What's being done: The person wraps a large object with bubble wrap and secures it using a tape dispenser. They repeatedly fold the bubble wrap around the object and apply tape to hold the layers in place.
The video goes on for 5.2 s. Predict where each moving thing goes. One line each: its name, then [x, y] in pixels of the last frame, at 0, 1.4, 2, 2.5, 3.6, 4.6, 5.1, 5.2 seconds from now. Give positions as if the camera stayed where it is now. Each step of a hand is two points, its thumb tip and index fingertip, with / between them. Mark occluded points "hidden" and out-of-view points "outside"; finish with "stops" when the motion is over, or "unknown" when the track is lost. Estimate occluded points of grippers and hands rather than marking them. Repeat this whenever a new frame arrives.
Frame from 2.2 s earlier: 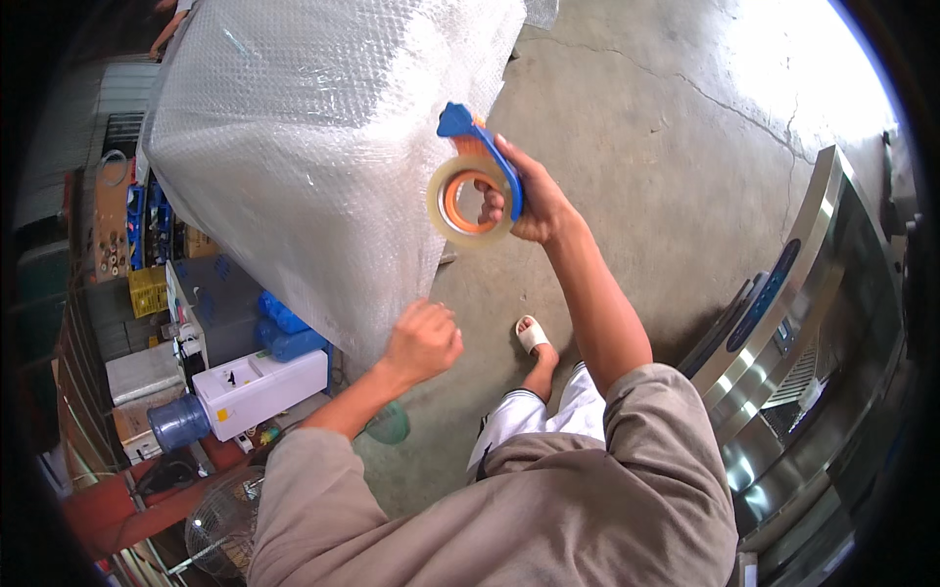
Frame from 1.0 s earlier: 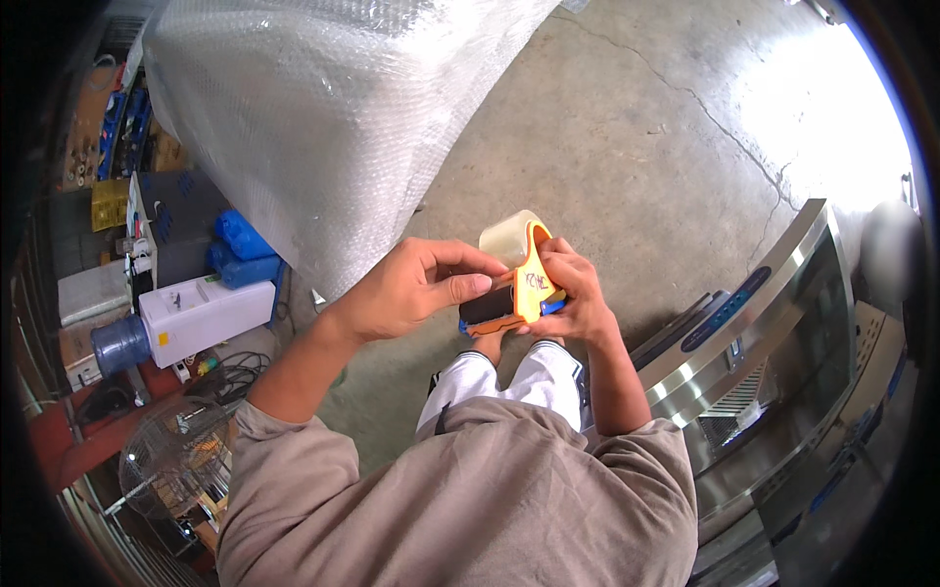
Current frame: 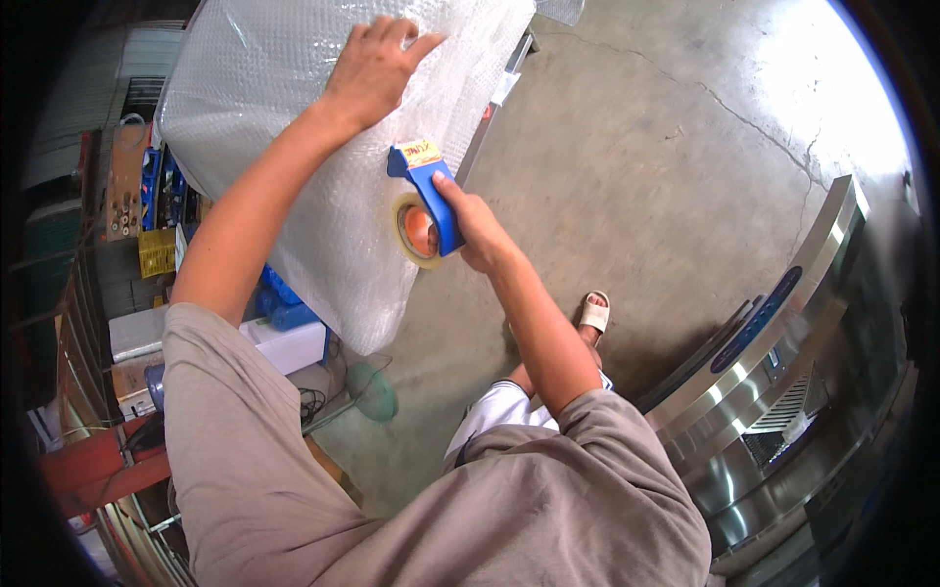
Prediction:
blue and orange tape dispenser: [425, 205] [469, 363] [655, 204] [624, 42] outside outside outside outside
left hand: [418, 49]/[417, 42] [396, 342]/[414, 312] [369, 140]/[305, 112] [325, 97]/[265, 155] outside [298, 8]/[238, 55] outside outside
right hand: [437, 175]/[425, 211] [462, 362]/[491, 369] [656, 191]/[661, 217] [625, 27]/[630, 59] outside outside outside outside

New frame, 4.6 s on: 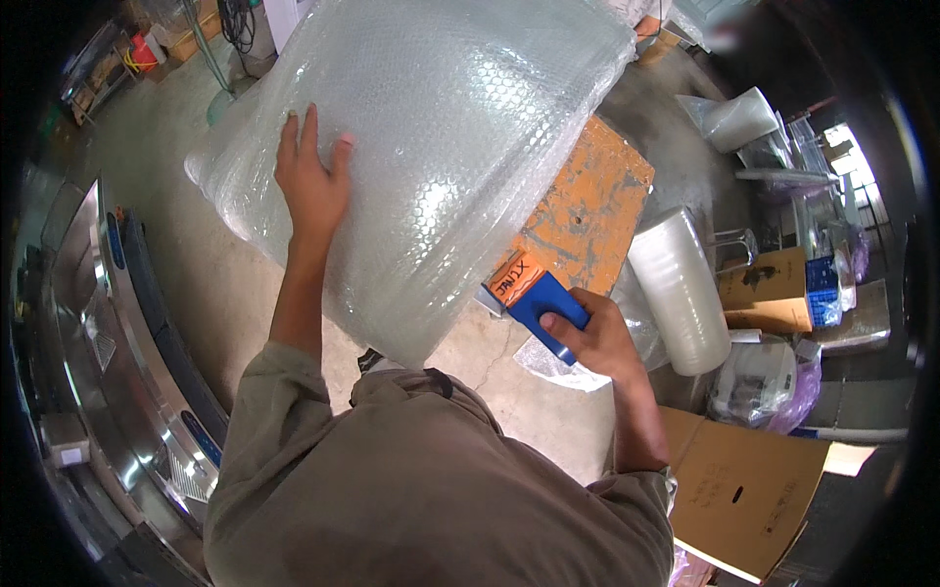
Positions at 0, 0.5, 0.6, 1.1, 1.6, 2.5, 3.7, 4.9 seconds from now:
blue and orange tape dispenser: [536, 298] [617, 348] [633, 351] [764, 471] [375, 92] outside [539, 305] [520, 300]
left hand: [378, 156]/[317, 102] [452, 269]/[401, 206] [431, 243]/[384, 196] [405, 210]/[406, 192] [335, 183]/[393, 174] [307, 150]/[390, 144] [430, 158]/[367, 107] [433, 293]/[451, 258]
right hand: [541, 321]/[557, 318] [595, 361]/[597, 336] [603, 361]/[604, 330] [679, 324]/[673, 282] [409, 103]/[511, 43] unknown

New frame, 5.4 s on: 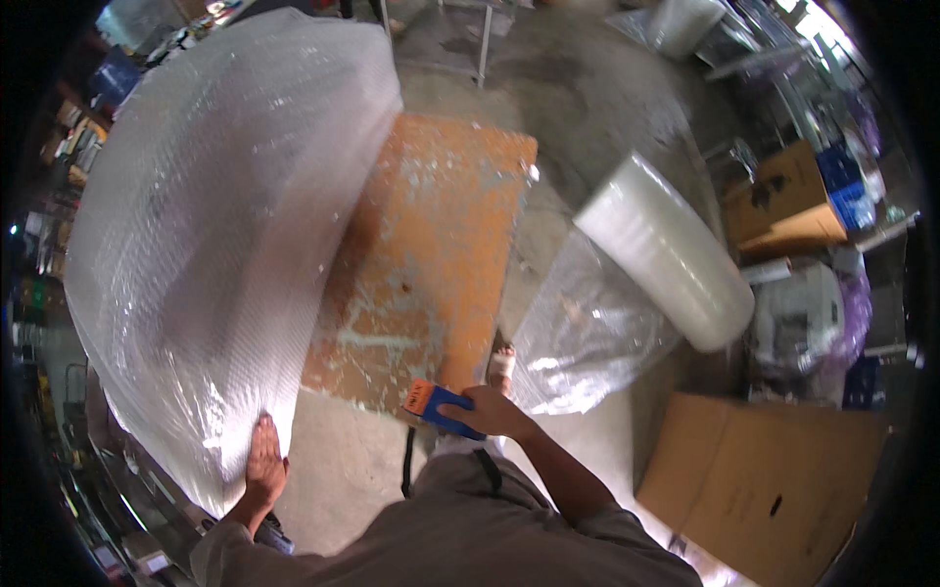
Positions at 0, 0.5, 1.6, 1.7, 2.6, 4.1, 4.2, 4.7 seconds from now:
blue and orange tape dispenser: [442, 408] [499, 244] [442, 80] [455, 92] [439, 90] [439, 90] [439, 90] [459, 163]
bubble wrap sheet covering a large object: [220, 242] [221, 227] [221, 227] [221, 227] [232, 197] [229, 199] [222, 147] [272, 90]
left hand: [285, 457]/[270, 423] [327, 420]/[311, 421] [386, 47]/[362, 63] [386, 44]/[365, 61] [323, 61]/[344, 73] [338, 54]/[351, 51] [336, 56]/[344, 45] [351, 31]/[328, 38]
right hand: [438, 409]/[458, 405] [489, 267]/[491, 276] [472, 119]/[456, 122] [469, 119]/[457, 130] [225, 68]/[235, 79] [204, 82]/[217, 90] [219, 31]/[222, 41] [488, 129]/[460, 143]

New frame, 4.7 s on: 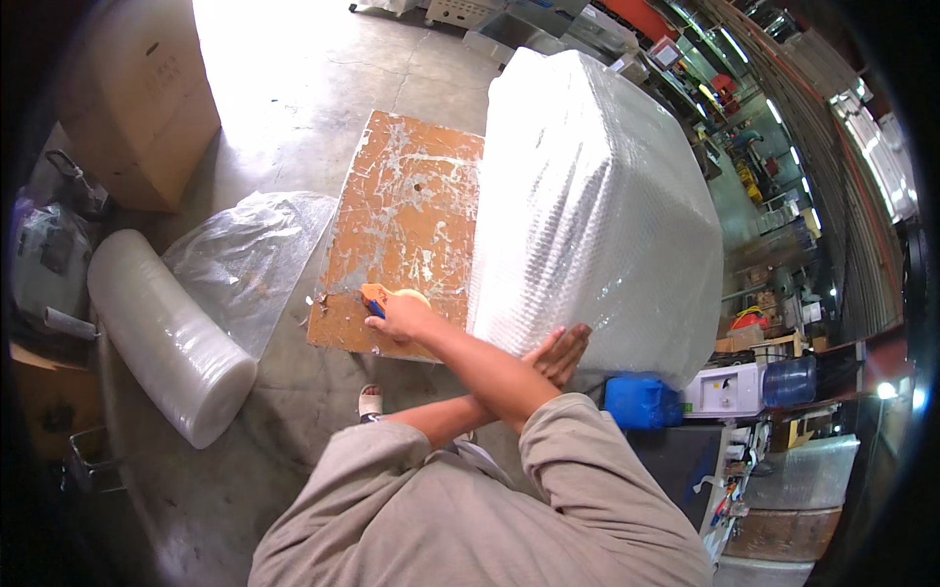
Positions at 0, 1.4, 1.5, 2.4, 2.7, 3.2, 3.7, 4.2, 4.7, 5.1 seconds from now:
blue and orange tape dispenser: [391, 302] [553, 424] [551, 426] [521, 398] [499, 401] [526, 446] [590, 451] [599, 385] [557, 390] [563, 385]
bubble wrap sheet covering a large object: [587, 227] [653, 302] [653, 302] [653, 302] [627, 297] [598, 274] [638, 298] stops
left hand: [568, 380]/[584, 341] [600, 406]/[583, 399] [607, 400]/[591, 402] [568, 379]/[599, 372] [522, 372]/[557, 369] [481, 347]/[511, 356] [581, 422]/[571, 409] [656, 306]/[660, 295] [581, 382]/[607, 378] [560, 357]/[581, 362]
right hand: [367, 326]/[394, 317] [565, 464]/[578, 436] [566, 465]/[575, 444] [538, 399]/[519, 402] [511, 407]/[504, 422] [543, 454]/[526, 463] [607, 469]/[596, 460] [619, 409]/[604, 404] [576, 395]/[563, 393] [574, 398]/[576, 397]

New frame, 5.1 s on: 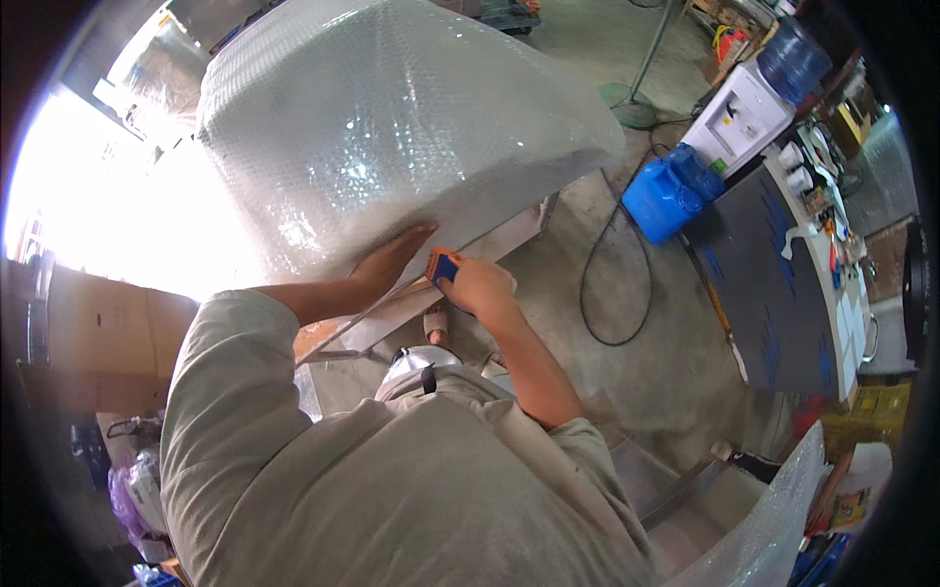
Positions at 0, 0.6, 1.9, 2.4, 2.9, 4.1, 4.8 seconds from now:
blue and orange tape dispenser: [448, 270] [503, 319] [499, 255] [497, 213] [268, 29] [287, 20] [287, 20]
bubble wrap sheet covering a large object: [389, 139] [393, 128] [393, 128] [383, 114] [325, 123] [358, 125] [376, 129]
left hand: [392, 256]/[427, 239] [449, 282]/[449, 266] [473, 210]/[489, 166] [451, 239]/[468, 217] [471, 205]/[479, 157] [471, 201]/[464, 154] [475, 185]/[445, 133]
right hand: [444, 280]/[463, 272] [500, 328]/[507, 325] [498, 252]/[508, 266] [507, 226]/[518, 219] [275, 41]/[292, 12] [566, 120]/[546, 123] [534, 136]/[518, 161]

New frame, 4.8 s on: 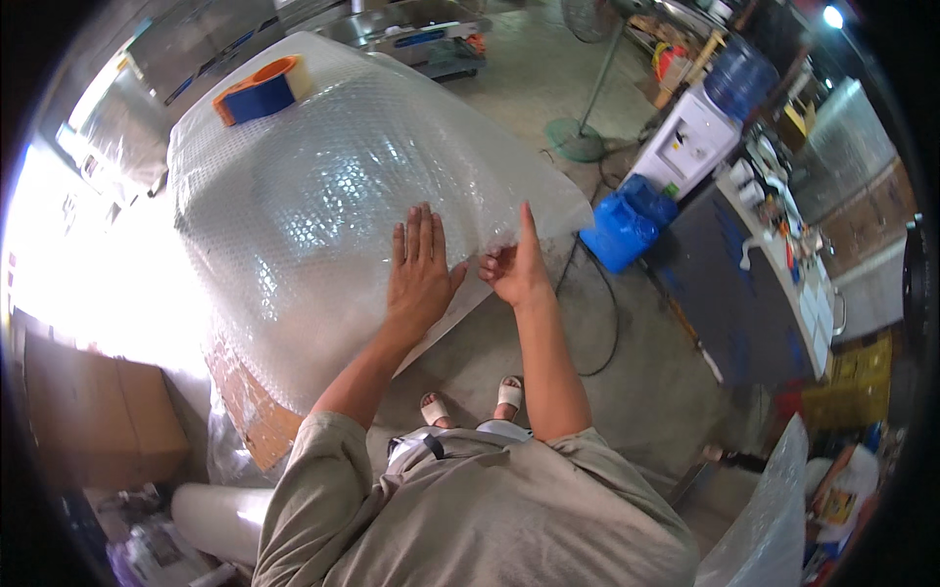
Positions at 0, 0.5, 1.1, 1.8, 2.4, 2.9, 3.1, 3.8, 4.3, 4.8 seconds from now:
blue and orange tape dispenser: [261, 91] [261, 91] [261, 91] [308, 75] [512, 270] [447, 348] [435, 365] [479, 287] [430, 379] [487, 273]
bubble wrap sheet covering a large object: [360, 213] [351, 208] [356, 186] [324, 198] [323, 200] [344, 206] [360, 195] [365, 191] [348, 199] [325, 198]
left hand: [465, 266]/[432, 217] [460, 263]/[430, 210] [443, 288]/[463, 254] [449, 293]/[466, 266] [455, 288]/[468, 265] [466, 311]/[473, 282] [438, 315]/[457, 282] [422, 351]/[438, 331] [437, 346]/[438, 301] [392, 374]/[395, 356]
right hand: [517, 212]/[503, 238] [491, 241]/[482, 261] [464, 261]/[472, 290] [319, 88]/[340, 83] [529, 246]/[513, 263] [468, 320]/[448, 328] [434, 353]/[433, 364] [501, 269]/[476, 282] [424, 375]/[434, 389] [518, 245]/[495, 260]

